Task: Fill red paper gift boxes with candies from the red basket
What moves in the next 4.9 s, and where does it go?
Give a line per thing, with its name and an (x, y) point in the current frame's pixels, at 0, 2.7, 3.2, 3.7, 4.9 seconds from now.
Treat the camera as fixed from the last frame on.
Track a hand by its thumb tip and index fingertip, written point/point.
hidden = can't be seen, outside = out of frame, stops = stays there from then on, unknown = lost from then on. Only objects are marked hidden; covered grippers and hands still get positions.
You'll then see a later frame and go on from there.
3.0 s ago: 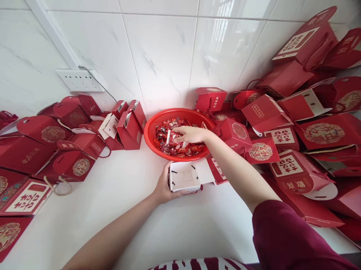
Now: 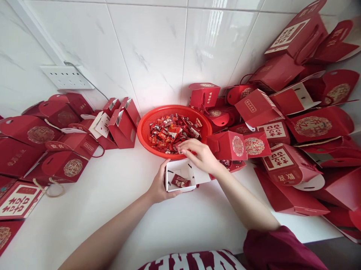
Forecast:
left hand: (181, 194)/(171, 160) (184, 197)/(173, 159) (185, 195)/(176, 158) (186, 194)/(176, 159) (168, 118)/(163, 123)

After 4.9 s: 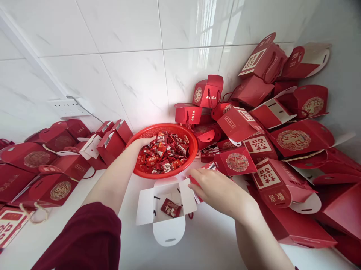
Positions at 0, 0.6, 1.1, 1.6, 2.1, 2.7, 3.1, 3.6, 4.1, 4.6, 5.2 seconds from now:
left hand: (158, 137)/(155, 141) (156, 127)/(157, 139) (165, 144)/(163, 144) (163, 140)/(160, 142) (164, 139)/(162, 142) (161, 147)/(161, 143) (159, 145)/(158, 135) (155, 161)/(150, 162) (157, 150)/(157, 139) (158, 154)/(152, 156) (158, 149)/(154, 153)
right hand: (194, 183)/(195, 185) (197, 177)/(193, 175) (174, 176)/(177, 173) (173, 176)/(177, 174) (173, 176)/(177, 174) (173, 177)/(177, 173) (174, 177)/(177, 173) (174, 178)/(177, 174) (174, 178)/(177, 174) (170, 177)/(175, 174) (170, 178)/(175, 174)

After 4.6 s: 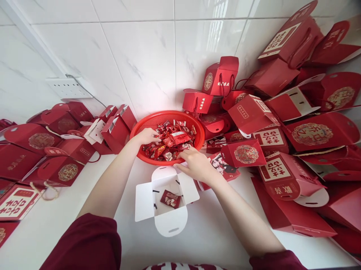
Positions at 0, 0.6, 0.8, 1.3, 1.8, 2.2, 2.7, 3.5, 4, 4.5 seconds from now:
small red wrapped candy: hidden hidden (154, 134) (164, 161) (163, 195) stops
left hand: (163, 141)/(157, 143) (164, 136)/(158, 140) (161, 129)/(157, 140) (161, 161)/(173, 154) (156, 143)/(160, 143) (164, 141)/(163, 140) (172, 139)/(169, 139) (163, 116)/(167, 128) (166, 120)/(163, 128) (160, 140)/(165, 136)

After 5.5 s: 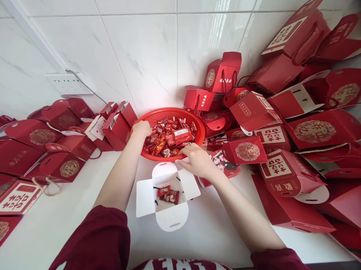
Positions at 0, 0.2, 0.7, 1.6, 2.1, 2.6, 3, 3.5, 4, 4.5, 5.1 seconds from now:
red gift box with double-happiness label: (169, 192) (169, 192) (169, 192) (169, 192) (169, 197) (167, 198) (120, 208) (33, 202) (34, 199) (30, 197) (28, 200)
left hand: (156, 135)/(153, 133) (153, 141)/(152, 138) (153, 144)/(156, 136) (132, 184)/(145, 161) (160, 194)/(160, 174) (165, 205)/(169, 185) (124, 217)/(121, 196) (44, 197)/(31, 190) (43, 195)/(26, 190) (53, 188)/(31, 184) (115, 189)/(109, 175)
right hand: (178, 160)/(182, 158) (178, 160)/(182, 157) (178, 160)/(182, 158) (194, 163)/(186, 160) (182, 227)/(172, 192) (173, 193)/(175, 173) (160, 222)/(153, 203) (166, 216)/(158, 202) (166, 214)/(158, 203) (166, 213)/(157, 203) (166, 213)/(158, 206)

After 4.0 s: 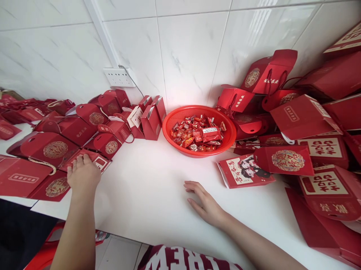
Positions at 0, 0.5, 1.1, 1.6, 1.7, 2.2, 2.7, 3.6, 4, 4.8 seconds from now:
red gift box with round gold emblem: (286, 160) (286, 160) (286, 160) (286, 160) (286, 160) (280, 157) (272, 156) (194, 176) (197, 189) (201, 198)
left hand: (96, 161)/(85, 155) (103, 157)/(90, 151) (146, 169)/(141, 156) (202, 234)/(210, 237) (202, 210)/(210, 219) (202, 204)/(207, 208) (205, 208)/(208, 212) (184, 163)/(187, 156) (189, 183)/(195, 164) (195, 193)/(209, 182)
right hand: (192, 200)/(185, 188) (192, 199)/(185, 188) (192, 199)/(185, 191) (210, 180)/(203, 175) (230, 173)/(222, 165) (297, 159)/(285, 135) (289, 163)/(276, 142) (223, 179)/(215, 167) (207, 181)/(198, 169) (208, 175)/(201, 183)

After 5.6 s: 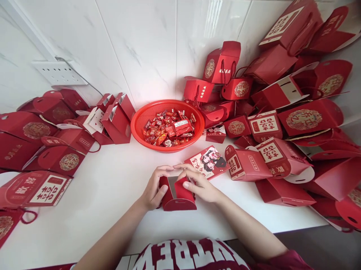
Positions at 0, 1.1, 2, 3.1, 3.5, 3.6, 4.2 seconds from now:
red gift box with round gold emblem: (178, 191) (181, 191) (177, 186) (175, 186) (176, 183) (175, 181) (174, 177)
left hand: (166, 185)/(169, 177) (165, 186)/(161, 188) (157, 187)/(168, 181) (173, 203)/(175, 168) (178, 206)/(163, 161) (177, 202)/(161, 159) (173, 189)/(164, 159)
right hand: (182, 185)/(179, 185) (199, 170)/(195, 172) (194, 178)/(189, 181) (185, 192)/(178, 171) (176, 201)/(180, 161) (175, 198)/(180, 160) (174, 190)/(182, 156)

